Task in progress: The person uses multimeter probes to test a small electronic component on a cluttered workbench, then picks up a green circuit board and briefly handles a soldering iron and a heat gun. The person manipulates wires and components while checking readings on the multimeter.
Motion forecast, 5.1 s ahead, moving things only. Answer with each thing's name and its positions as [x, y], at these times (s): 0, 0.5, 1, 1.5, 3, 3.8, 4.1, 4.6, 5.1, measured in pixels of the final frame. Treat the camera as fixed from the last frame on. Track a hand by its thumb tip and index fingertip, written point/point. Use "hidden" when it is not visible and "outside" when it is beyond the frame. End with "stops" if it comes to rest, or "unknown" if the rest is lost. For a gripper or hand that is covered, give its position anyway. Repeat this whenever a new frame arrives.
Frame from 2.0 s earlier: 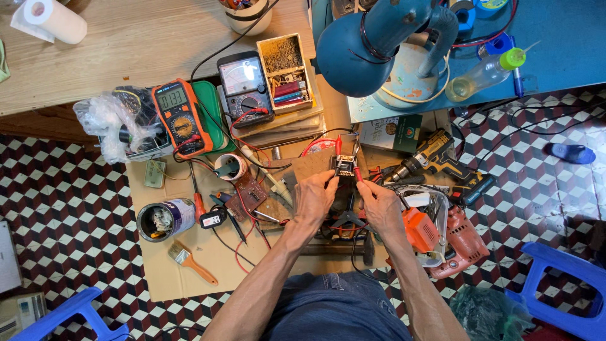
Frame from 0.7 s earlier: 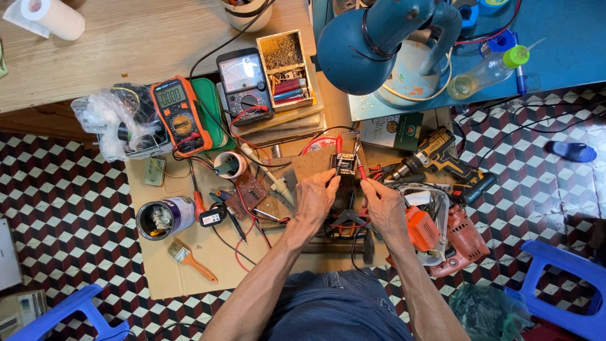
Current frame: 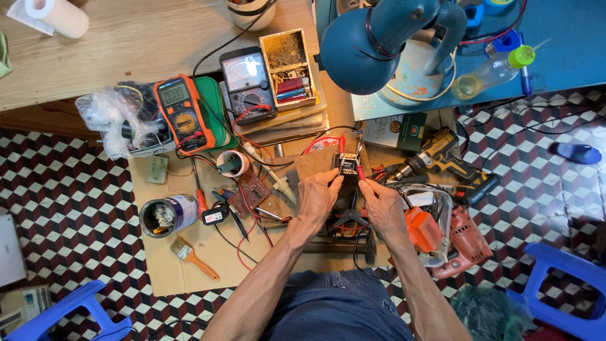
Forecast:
red multimeter probe: [361, 175] [363, 175] [360, 174] [361, 191] [366, 189] stops
black multimeter probe: [333, 179] [335, 181] [331, 181] [331, 192] [336, 190] stops
left hand: [344, 179]/[340, 173] [342, 178]/[338, 171] [338, 182]/[336, 174] [336, 193]/[331, 186] [342, 189]/[337, 178] stops
right hand: [364, 184]/[362, 182] [364, 184]/[364, 181] [361, 183]/[360, 187] [361, 200]/[357, 197] [366, 199]/[360, 199] [366, 198]/[362, 194] stops

